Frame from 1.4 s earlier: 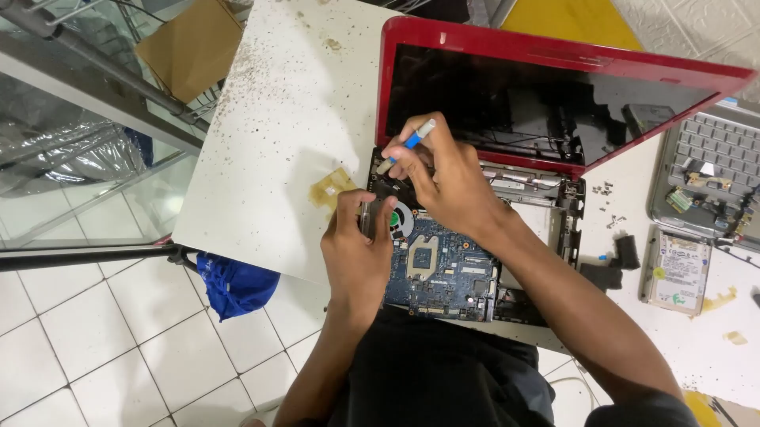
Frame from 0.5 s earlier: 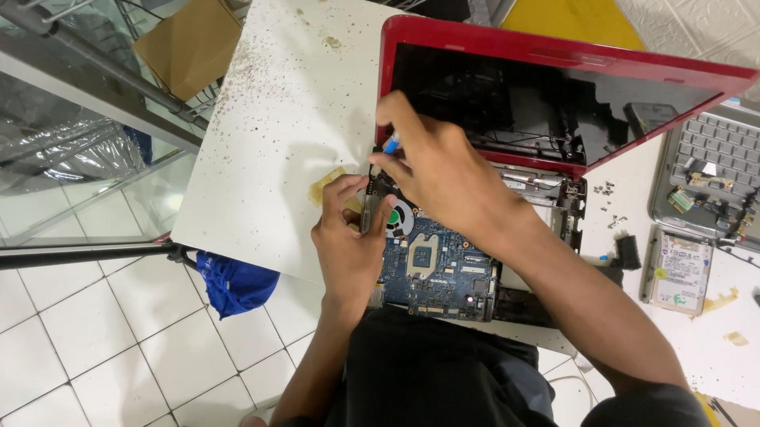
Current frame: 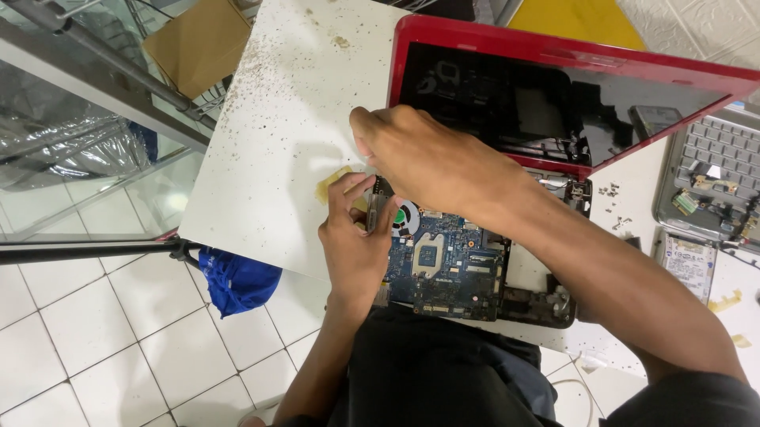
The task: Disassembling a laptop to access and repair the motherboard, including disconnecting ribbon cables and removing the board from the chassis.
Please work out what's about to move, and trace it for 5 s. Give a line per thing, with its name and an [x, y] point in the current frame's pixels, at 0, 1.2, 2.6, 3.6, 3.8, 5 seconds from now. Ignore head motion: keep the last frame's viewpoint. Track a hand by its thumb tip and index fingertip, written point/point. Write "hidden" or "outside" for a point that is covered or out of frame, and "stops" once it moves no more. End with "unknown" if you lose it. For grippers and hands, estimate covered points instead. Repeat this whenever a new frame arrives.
blue-handled screwdriver: hidden hidden hidden [383, 166] [385, 167] [422, 162]
left hand: [392, 198]/[361, 174] [387, 205]/[354, 175] [397, 198]/[371, 186] [389, 193]/[370, 178] [373, 186]/[373, 176] [375, 183]/[379, 167]
right hand: [383, 170]/[380, 161] [392, 169]/[390, 173] [369, 152]/[402, 153] [429, 155]/[403, 143] [431, 168]/[400, 157] [426, 166]/[414, 165]

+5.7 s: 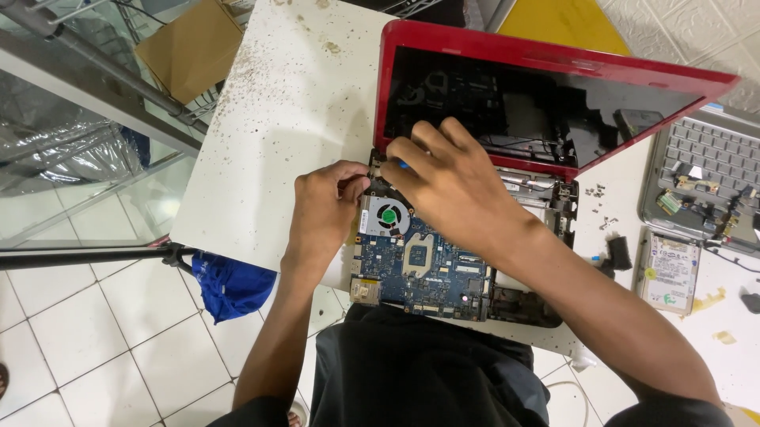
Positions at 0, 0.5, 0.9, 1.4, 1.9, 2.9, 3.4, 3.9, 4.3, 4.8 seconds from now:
blue-handled screwdriver: [401, 165] [507, 163] [585, 188] [667, 245] [655, 265] [633, 264] [618, 263] [697, 296] [712, 303] [708, 301]
left hand: [366, 182]/[371, 171] [345, 195]/[363, 186] [338, 185]/[369, 170] [376, 190]/[364, 172] [367, 165]/[365, 177] [382, 198]/[366, 184] [335, 187]/[367, 195] [589, 257]/[580, 243] [603, 202]/[610, 210] [617, 195]/[618, 210]
right hand: [409, 170]/[396, 169] [491, 170]/[495, 164] [591, 196]/[604, 186] [663, 246]/[677, 242] [656, 265]/[669, 263] [632, 265]/[645, 263] [616, 268]/[630, 262] [707, 311]/[688, 314] [722, 322]/[710, 314] [718, 321]/[706, 313]

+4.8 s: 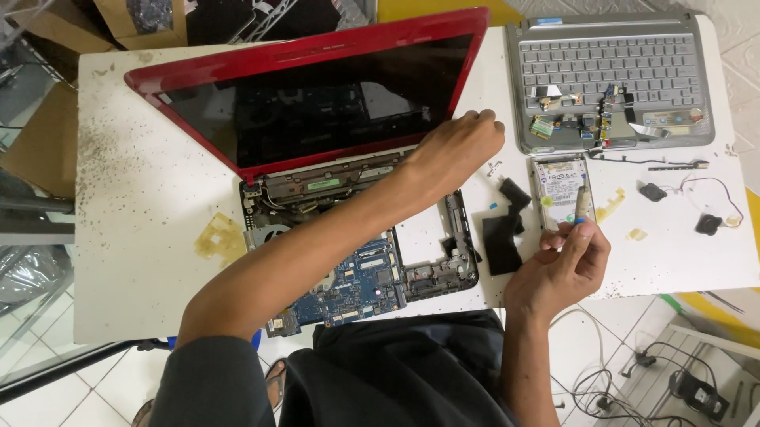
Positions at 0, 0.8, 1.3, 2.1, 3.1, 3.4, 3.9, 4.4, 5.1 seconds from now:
blue-handled screwdriver: [579, 213] [573, 219] [539, 216] [433, 224] [428, 223] [426, 222] [426, 220] stops
left hand: [472, 142]/[475, 156] [217, 203]/[225, 204] [233, 220]/[232, 215] [240, 215]/[241, 220] [256, 218]/[254, 210] [258, 219]/[246, 223] [244, 222]/[214, 164] [250, 214]/[223, 177] [253, 209]/[234, 176]
right hand: [592, 230]/[583, 225] [579, 233]/[563, 247] [548, 231]/[542, 236] [443, 226]/[446, 222] [437, 224]/[438, 219] [434, 225]/[438, 219] [426, 227]/[437, 217] stops

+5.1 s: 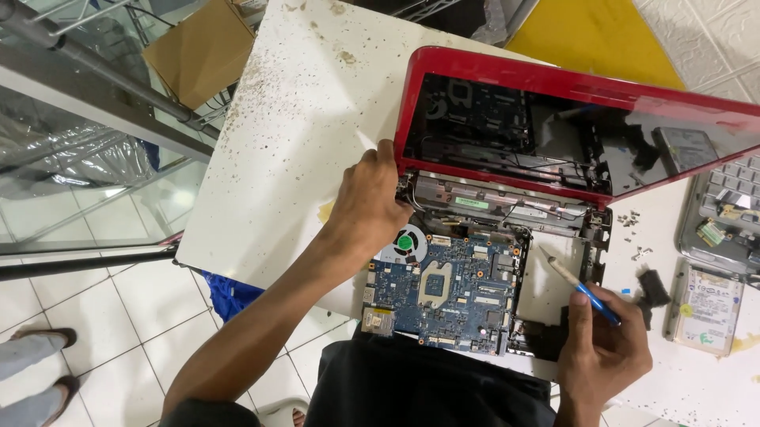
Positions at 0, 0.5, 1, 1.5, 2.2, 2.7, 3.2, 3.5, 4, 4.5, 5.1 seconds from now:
blue-handled screwdriver: [579, 285] [577, 285] [581, 292] [563, 288] [556, 289] [551, 290] [517, 266] [442, 226] [421, 215] [438, 220] [734, 374]
left hand: [397, 204]/[396, 166] [401, 206]/[398, 173] [391, 115]/[388, 151] [411, 104]/[393, 141] [418, 75]/[398, 120] [414, 91]/[412, 127] [408, 84]/[402, 126] [407, 82]/[401, 124] [406, 80]/[399, 125] [411, 83]/[429, 114] [416, 82]/[411, 122]
right hand: [582, 293]/[591, 290] [576, 292]/[586, 288] [582, 300]/[593, 295] [565, 295]/[574, 291] [556, 296]/[570, 290] [553, 298]/[569, 292] [532, 272]/[547, 268] [450, 232]/[459, 227] [428, 219]/[436, 213] [446, 224]/[453, 220] [727, 385]/[720, 391]

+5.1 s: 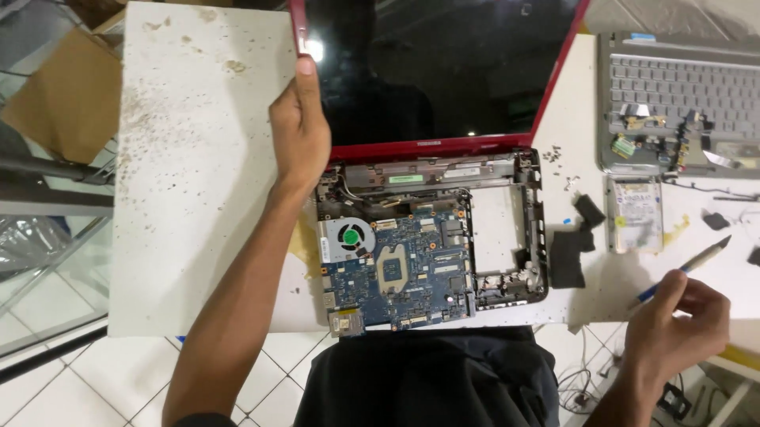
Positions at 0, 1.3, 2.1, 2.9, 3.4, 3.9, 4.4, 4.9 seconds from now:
blue-handled screwdriver: [682, 270] [665, 266] stops
left hand: [308, 77]/[321, 119] [293, 72]/[285, 120] [316, 235]/[306, 158] [318, 211]/[314, 181] [327, 200]/[326, 179] [331, 201]/[330, 183] [329, 206]/[336, 184] [311, 215]/[312, 192]
right hand: [680, 281]/[676, 288] [319, 201]/[336, 198] [325, 210]/[323, 188] [348, 216]/[347, 202] [351, 198]/[346, 195] [354, 196]/[351, 198] [356, 199]/[359, 205] [356, 202]/[357, 207]

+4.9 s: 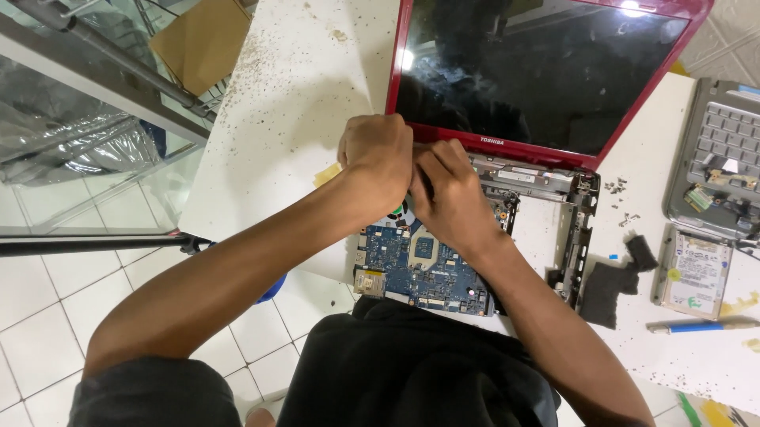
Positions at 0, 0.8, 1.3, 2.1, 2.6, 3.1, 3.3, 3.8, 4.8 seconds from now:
left hand: [361, 176]/[368, 156] [382, 178]/[370, 162] [378, 169]/[369, 160] [364, 168]/[367, 152] [366, 160]/[381, 157] [368, 158]/[384, 152] [367, 159]/[383, 150] [376, 164]/[386, 158] [385, 161]/[389, 156]
right hand: [407, 164]/[406, 170] [407, 159]/[401, 152] [383, 157]/[378, 152] [358, 110]/[378, 86] [372, 81]/[400, 83] [375, 83]/[398, 81] [377, 83]/[401, 84] [375, 85]/[400, 85] [572, 100]/[577, 91]

